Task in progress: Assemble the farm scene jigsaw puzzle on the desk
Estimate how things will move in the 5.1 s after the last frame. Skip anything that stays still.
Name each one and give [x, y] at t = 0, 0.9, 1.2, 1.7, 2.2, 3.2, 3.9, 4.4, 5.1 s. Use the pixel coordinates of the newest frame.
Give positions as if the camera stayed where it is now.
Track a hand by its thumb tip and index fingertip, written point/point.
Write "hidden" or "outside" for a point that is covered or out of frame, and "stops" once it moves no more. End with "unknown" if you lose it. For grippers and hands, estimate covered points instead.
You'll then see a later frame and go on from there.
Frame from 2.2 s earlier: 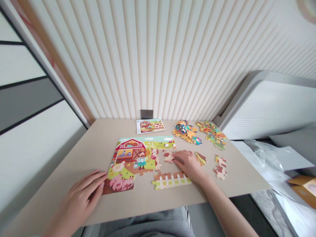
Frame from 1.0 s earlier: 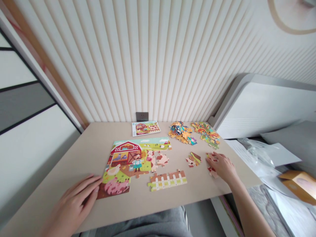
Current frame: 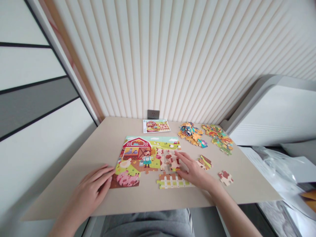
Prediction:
cream cow puzzle piece with brown spots: [171, 159] [182, 156] [182, 157] [175, 158] [171, 157] [170, 157] [171, 154] [174, 152] [169, 153]
cow puzzle piece with yellow patch: [174, 163] [182, 160] [182, 161] [174, 162] [171, 164] [173, 160] [176, 157] [178, 155] [174, 157]
right hand: [180, 171]/[175, 151] [186, 164]/[179, 151] [187, 166]/[179, 153] [179, 168]/[172, 154] [176, 169]/[167, 155] [172, 163]/[165, 151] [169, 157]/[167, 147] [176, 149]/[174, 144] [170, 154]/[170, 146]

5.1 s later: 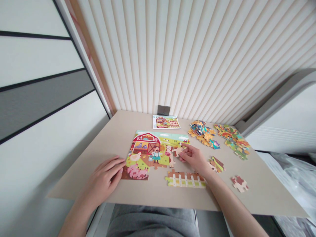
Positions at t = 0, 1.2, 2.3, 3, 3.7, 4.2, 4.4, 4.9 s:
cream cow puzzle piece with brown spots: [178, 151] [178, 153] [184, 148] [183, 152] [194, 154] [197, 157] [200, 155] [203, 154]
cow puzzle piece with yellow patch: [185, 155] [186, 156] [193, 153] [192, 155] [186, 161] [188, 163] stops
right hand: [180, 152]/[180, 144] [181, 157]/[180, 147] [188, 153]/[188, 143] [185, 157]/[187, 149] [194, 159]/[191, 155] [201, 162]/[197, 161] [204, 159]/[200, 155] [192, 169]/[187, 162]

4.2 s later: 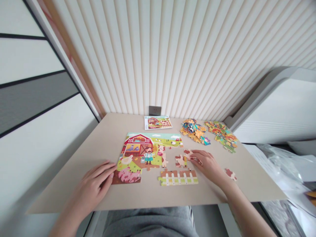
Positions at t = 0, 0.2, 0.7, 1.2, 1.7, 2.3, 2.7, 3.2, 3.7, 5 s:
cow puzzle piece with yellow patch: [181, 161] [181, 161] [181, 160] [186, 159] [187, 163] stops
right hand: [193, 159]/[190, 158] [196, 156]/[192, 152] [184, 167]/[180, 160] [191, 164]/[185, 160] [194, 168]/[188, 162] [192, 180]/[185, 169] [193, 180]/[186, 169] [193, 182]/[186, 168] [191, 182]/[183, 171] [209, 163]/[210, 153]

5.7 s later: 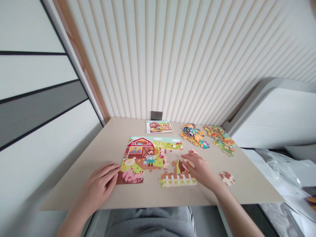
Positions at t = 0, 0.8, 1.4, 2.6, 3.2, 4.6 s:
green and brown puzzle piece: [181, 167] [176, 152] [174, 157] [151, 175] stops
left hand: [117, 177]/[121, 168] [117, 177]/[121, 168] [116, 177]/[122, 169] [115, 178]/[124, 170] [141, 187]/[150, 178] [137, 188]/[147, 178]
right hand: [185, 163]/[180, 157] [182, 151]/[179, 145] [179, 157]/[176, 151] [157, 176]/[153, 169] [154, 186]/[149, 181] [155, 186]/[147, 181]

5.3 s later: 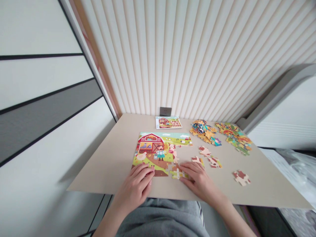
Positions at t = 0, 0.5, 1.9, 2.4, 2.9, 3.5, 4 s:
cow puzzle piece with yellow patch: [197, 161] [196, 161] [192, 157] [192, 158] [193, 160] stops
white fence puzzle strip: [189, 173] [187, 173] [183, 169] [183, 170] stops
left hand: [149, 181]/[157, 173] [149, 181]/[157, 174] [149, 180]/[156, 174] [149, 180]/[156, 174] [161, 183]/[167, 175] [165, 183]/[172, 175] [164, 184]/[173, 171]
right hand: [183, 177]/[178, 167] [182, 178]/[176, 169] [178, 174]/[171, 170] [178, 175]/[170, 170] [175, 180]/[170, 172] [176, 182]/[171, 174] [177, 185]/[172, 173]

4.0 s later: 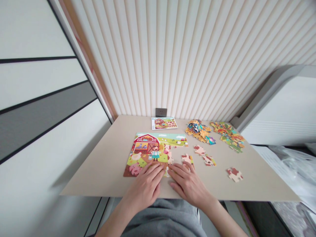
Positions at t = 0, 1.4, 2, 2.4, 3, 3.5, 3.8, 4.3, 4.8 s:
cream cow puzzle piece with brown spots: [199, 150] [199, 150] [199, 150] [200, 150] [187, 149] [182, 151] [176, 152] [185, 151] [184, 151]
left hand: [159, 183]/[168, 170] [164, 178]/[171, 166] [128, 165]/[130, 156] stops
right hand: [172, 184]/[167, 172] [175, 174]/[168, 168] [213, 167]/[210, 160] [202, 156]/[201, 148] [189, 153]/[187, 145] [184, 156]/[183, 148] [178, 157]/[177, 150] [185, 155]/[184, 148] [187, 155]/[185, 147]

